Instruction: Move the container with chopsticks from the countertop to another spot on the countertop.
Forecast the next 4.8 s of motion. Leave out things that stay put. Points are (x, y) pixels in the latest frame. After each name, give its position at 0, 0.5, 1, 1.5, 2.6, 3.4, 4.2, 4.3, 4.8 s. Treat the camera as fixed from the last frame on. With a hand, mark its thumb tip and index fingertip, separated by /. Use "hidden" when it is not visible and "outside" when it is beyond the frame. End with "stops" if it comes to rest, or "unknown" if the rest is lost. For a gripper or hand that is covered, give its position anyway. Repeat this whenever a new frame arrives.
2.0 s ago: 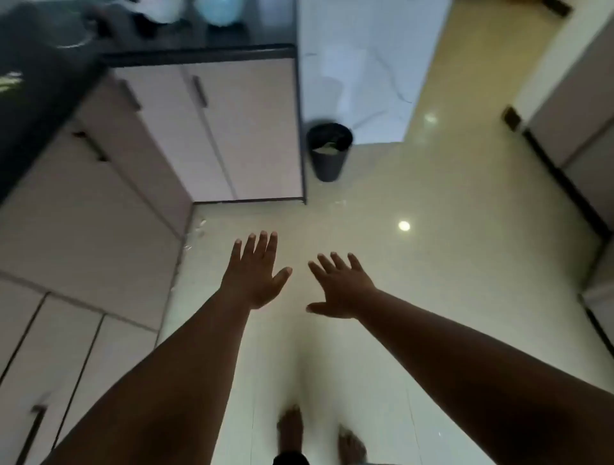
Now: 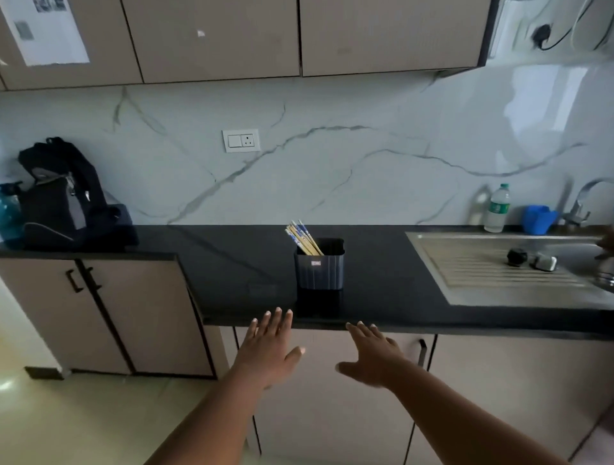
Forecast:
dark ribbed plastic container: (319, 267) (319, 267) (313, 266) (304, 259) outside hidden hidden hidden hidden
bunch of wooden chopsticks: (305, 241) (305, 241) (300, 240) (285, 236) outside hidden hidden hidden hidden
left hand: (301, 343)/(288, 306) (294, 258)/(272, 254) (288, 225)/(296, 238) (289, 239)/(291, 244) outside unknown
right hand: (337, 363)/(349, 318) (341, 241)/(352, 242) (326, 240)/(325, 245) (313, 229)/(309, 240) outside unknown

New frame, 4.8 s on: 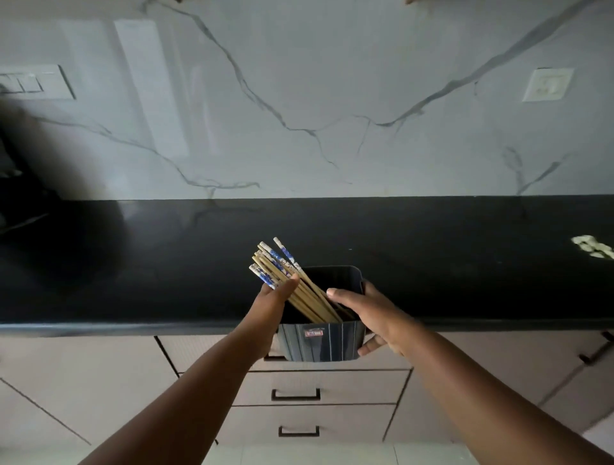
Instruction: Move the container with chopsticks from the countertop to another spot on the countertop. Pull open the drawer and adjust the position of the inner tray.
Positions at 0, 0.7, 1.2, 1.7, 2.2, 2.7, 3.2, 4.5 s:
dark ribbed plastic container: (321, 319) (319, 240) (296, 247) stops
drawer with black handle: (288, 353) (288, 353) (288, 353) (288, 353) (290, 359) (263, 374) stops
white slotted plastic tray: hidden hidden hidden hidden hidden (310, 357) (310, 357) (301, 408)
bunch of wooden chopsticks: (294, 283) (298, 221) (275, 223) stops
left hand: (296, 279)/(296, 281) (291, 229)/(294, 231) (263, 241)/(252, 238) (255, 297)/(243, 273) stops
right hand: (328, 290)/(341, 285) (327, 245)/(330, 232) (350, 252)/(353, 263) (297, 356)/(298, 360) (300, 382)/(301, 377) (318, 415)/(329, 416) (315, 421)/(321, 392) (303, 429)/(282, 429)

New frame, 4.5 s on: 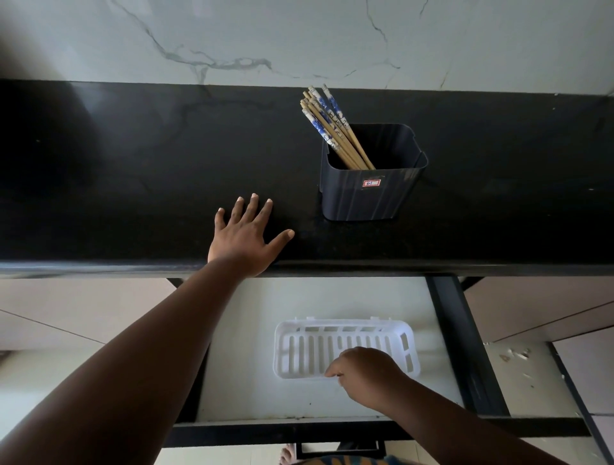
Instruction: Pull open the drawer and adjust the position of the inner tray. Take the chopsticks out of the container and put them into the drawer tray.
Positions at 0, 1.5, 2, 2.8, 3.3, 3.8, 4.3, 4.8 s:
pair of blue-patterned wooden chopsticks: hidden hidden (302, 148) (361, 40) (357, 101) (348, 106) (342, 94) (378, 35)
left hand: (289, 230)/(269, 198) (289, 230)/(264, 195) (291, 229)/(266, 195) (365, 35)/(365, 36) (357, 110)/(366, 111) (355, 101)/(357, 107) (376, 81)/(377, 101) outside
right hand: (349, 370)/(323, 367) (332, 196)/(342, 196) (310, 158)/(316, 157) outside/(356, 2) (350, 44)/(347, 45) (379, 79)/(325, 65) (376, 92)/(353, 71) (355, 96)/(349, 65)

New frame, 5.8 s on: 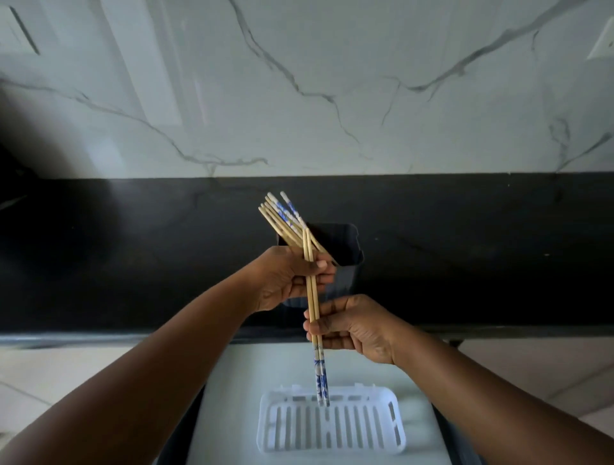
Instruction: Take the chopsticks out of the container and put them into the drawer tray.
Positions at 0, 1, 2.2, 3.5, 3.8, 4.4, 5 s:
pair of blue-patterned wooden chopsticks: (315, 316) (324, 431) (327, 444) stops
pair of blue-patterned wooden chopsticks: hidden hidden hidden hidden (291, 221) (313, 190) (297, 229)
left hand: (324, 268)/(330, 264) (266, 293)/(250, 269) (266, 290)/(249, 264) (266, 292)/(246, 265) (266, 292)/(246, 264) (266, 292)/(248, 266) (306, 149)/(309, 149)
right hand: (308, 331)/(305, 321) (340, 430)/(329, 434) (320, 407)/(313, 402) (296, 228)/(298, 222) (293, 224)/(300, 218) (303, 183)/(313, 189) (285, 198)/(283, 201)

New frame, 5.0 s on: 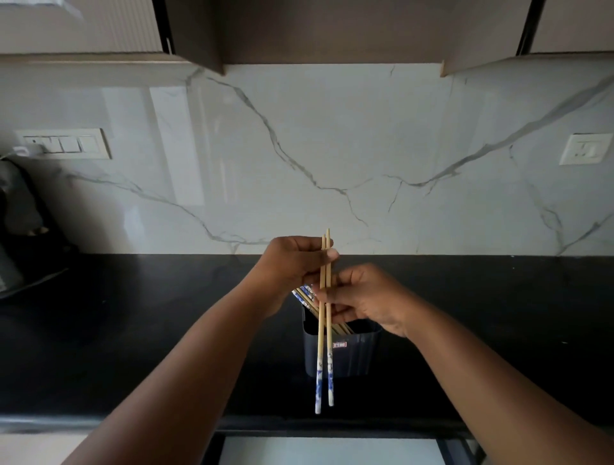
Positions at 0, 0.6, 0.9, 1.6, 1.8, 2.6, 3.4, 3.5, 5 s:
pair of blue-patterned wooden chopsticks: (325, 321) (326, 345) (335, 391) outside outside outside hidden hidden hidden
pair of blue-patterned wooden chopsticks: hidden hidden hidden hidden hidden hidden hidden (313, 308) (329, 282)
left hand: (334, 255)/(335, 253) (323, 271)/(327, 264) (290, 276)/(299, 292) (294, 394)/(274, 358) (294, 394)/(272, 356) (295, 392)/(274, 355) (297, 390)/(275, 351) (296, 391)/(274, 352) (329, 280)/(339, 267)
right hand: (316, 293)/(313, 295) (314, 323)/(310, 318) (320, 384)/(319, 380) outside outside outside (317, 310)/(318, 312) (314, 315)/(324, 312) (324, 256)/(323, 260)

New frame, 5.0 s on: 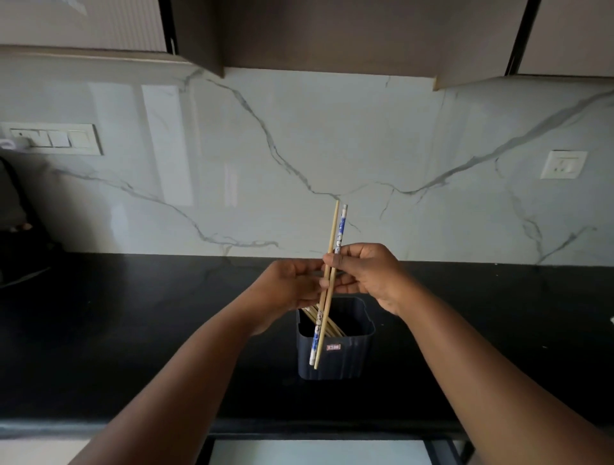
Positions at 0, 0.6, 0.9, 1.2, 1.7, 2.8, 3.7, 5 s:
pair of blue-patterned wooden chopsticks: (328, 285) (305, 299) (318, 306) (325, 321) (331, 341) (327, 346) outside outside
left hand: (329, 283)/(338, 270) (312, 299)/(319, 283) (315, 301)/(328, 288) (324, 312)/(334, 301) (334, 342)/(350, 326) (329, 348)/(337, 343) (264, 383)/(242, 351) (255, 375)/(241, 346)
right hand: (324, 259)/(323, 263) (327, 219)/(308, 209) (342, 319)/(322, 319) (340, 334)/(327, 329) (339, 352)/(328, 351) (324, 390)/(326, 388) outside (316, 314)/(321, 309)

